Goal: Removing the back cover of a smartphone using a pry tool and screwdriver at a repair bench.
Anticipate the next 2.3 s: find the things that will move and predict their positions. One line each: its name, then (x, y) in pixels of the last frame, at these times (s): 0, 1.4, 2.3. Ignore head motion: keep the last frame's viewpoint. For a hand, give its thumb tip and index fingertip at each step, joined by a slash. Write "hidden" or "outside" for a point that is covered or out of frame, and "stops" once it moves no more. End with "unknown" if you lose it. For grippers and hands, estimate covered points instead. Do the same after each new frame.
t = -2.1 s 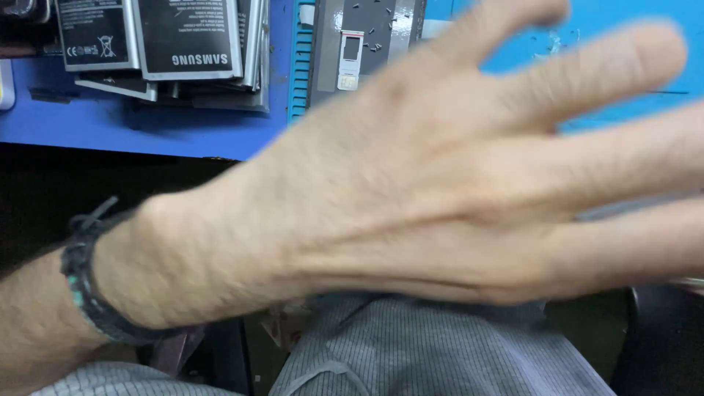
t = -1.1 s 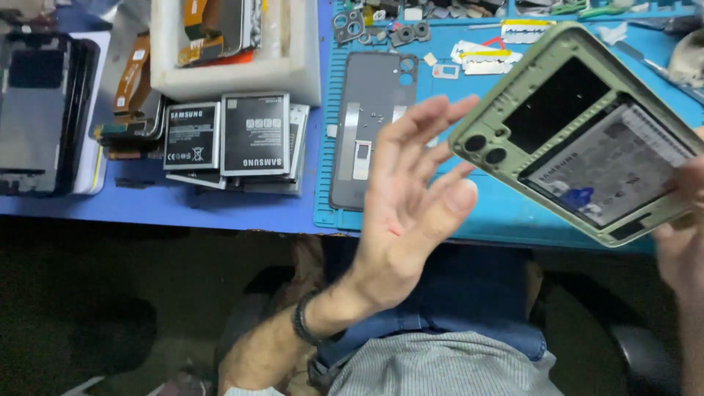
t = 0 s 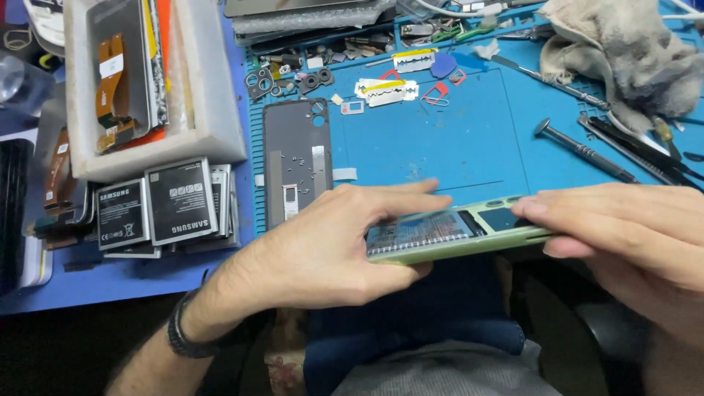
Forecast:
green smartphone body: (456, 231) (409, 194) (409, 187)
metal spudger pry tool: (567, 88) (599, 180) (542, 213)
left hand: (406, 268)/(454, 202) (345, 162)/(330, 169) (352, 145)/(334, 150)
right hand: (554, 244)/(527, 203) (604, 170)/(592, 168) (561, 230)/(521, 207)

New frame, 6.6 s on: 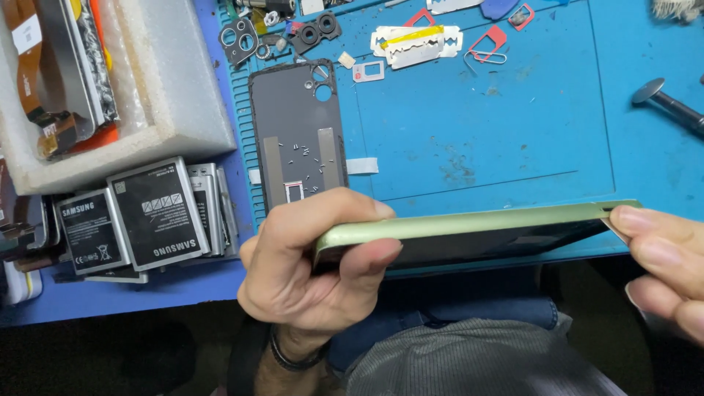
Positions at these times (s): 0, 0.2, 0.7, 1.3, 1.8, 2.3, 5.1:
green smartphone body: (473, 234) (471, 234) (460, 231) (452, 247) (458, 252) (446, 239) (445, 253)
metal spudger pry tool: hidden (631, 243) (612, 222) (668, 261) (676, 284) hidden (620, 121)
left hand: (388, 244)/(363, 209) (384, 243)/(360, 208) (371, 243)/(359, 209) (358, 248)/(348, 218) (358, 253)/(344, 227) (342, 246)/(334, 224) (352, 241)/(351, 221)

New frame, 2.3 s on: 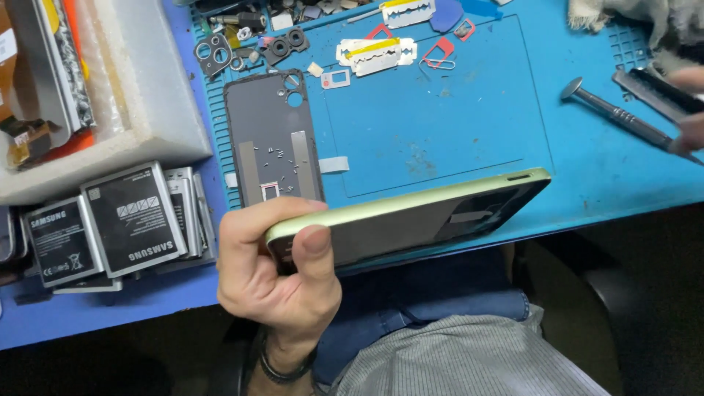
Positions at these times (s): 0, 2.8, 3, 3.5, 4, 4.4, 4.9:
green smartphone body: (407, 218) (406, 227) (404, 234) (394, 243) (395, 242) (392, 240) (393, 235)
lavender plastic opening pick: hidden (613, 103) (595, 136) (544, 176) (590, 151) (587, 186) (548, 192)
left hand: (314, 227)/(307, 214) (322, 220)/(323, 208) (322, 223)/(323, 211) (325, 235)/(326, 217) (332, 244)/(327, 220) stops
right hand: (641, 140)/(635, 84) (619, 135)/(592, 86) (607, 159)/(581, 126) (562, 211)/(555, 177) (606, 160)/(589, 142) (600, 203)/(582, 172) (599, 269)/(556, 190)

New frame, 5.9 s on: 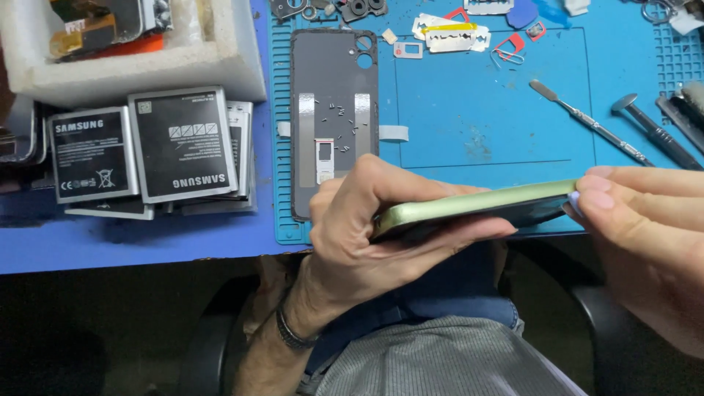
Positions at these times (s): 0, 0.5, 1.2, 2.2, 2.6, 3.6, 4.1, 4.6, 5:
green smartphone body: (489, 209) (515, 205) (679, 167) outside outside outside outside outside outside
lavender plastic opening pick: (575, 204) (424, 230) outside outside outside outside outside outside outside
left hand: (497, 234)/(452, 188) (466, 221)/(440, 188) outside outside outside outside outside outside outside
right hand: (593, 230)/(596, 196) (621, 225)/(591, 193) outside outside outside outside outside outside outside

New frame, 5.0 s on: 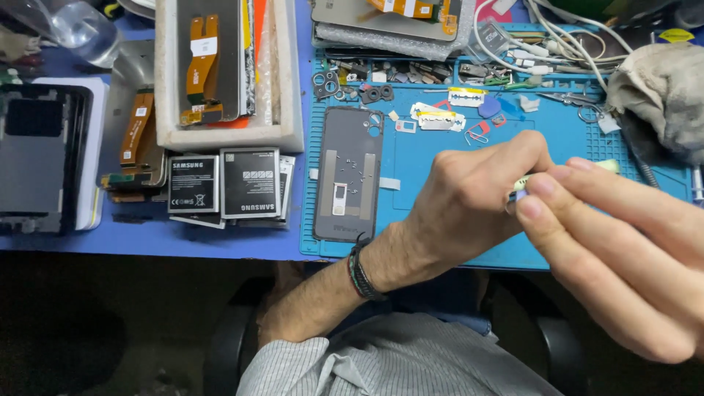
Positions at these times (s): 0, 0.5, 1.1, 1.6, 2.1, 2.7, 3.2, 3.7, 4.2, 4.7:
green smartphone body: (561, 179) (575, 182) (543, 198) (551, 200) (545, 204) (535, 205) (524, 207) (531, 205) (510, 209) (497, 207)
lavender plastic opening pick: (519, 197) (630, 171) (599, 220) (618, 214) (627, 210) (616, 213) (606, 211) (554, 212) (501, 213) hidden
left hand: (551, 170)/(532, 184) (525, 193)/(538, 168) (589, 203)/(565, 184) (617, 202)/(569, 195) (604, 195)/(574, 196) (595, 189)/(562, 205) (572, 190)/(551, 220) (512, 213)/(490, 196) (484, 221)/(488, 200) (456, 213)/(456, 205)
right hand: (561, 236)/(524, 204) (620, 189)/(646, 165) (583, 212)/(599, 224) (598, 211)/(613, 219) (606, 205)/(618, 213) (599, 206)/(614, 217) (608, 224)/(597, 219) (582, 228)/(589, 215) (521, 236)/(504, 219) (481, 226)/(469, 211)

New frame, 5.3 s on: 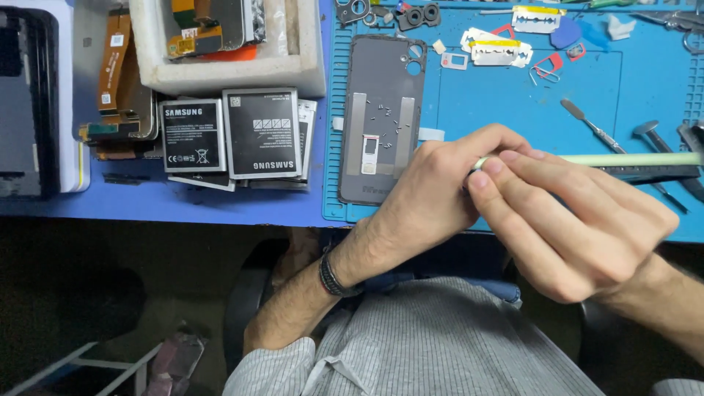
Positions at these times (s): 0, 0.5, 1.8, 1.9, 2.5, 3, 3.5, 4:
green smartphone body: (594, 164) (582, 208) (534, 192) (537, 193) (552, 176) (559, 162) (581, 152) (554, 170)
left hand: (497, 173)/(523, 163) (536, 210)/(537, 214) (512, 264)/(545, 190) (515, 266)/(544, 193) (569, 207)/(496, 106) (613, 201)/(542, 66) (596, 180)/(535, 54) (611, 213)/(528, 54)

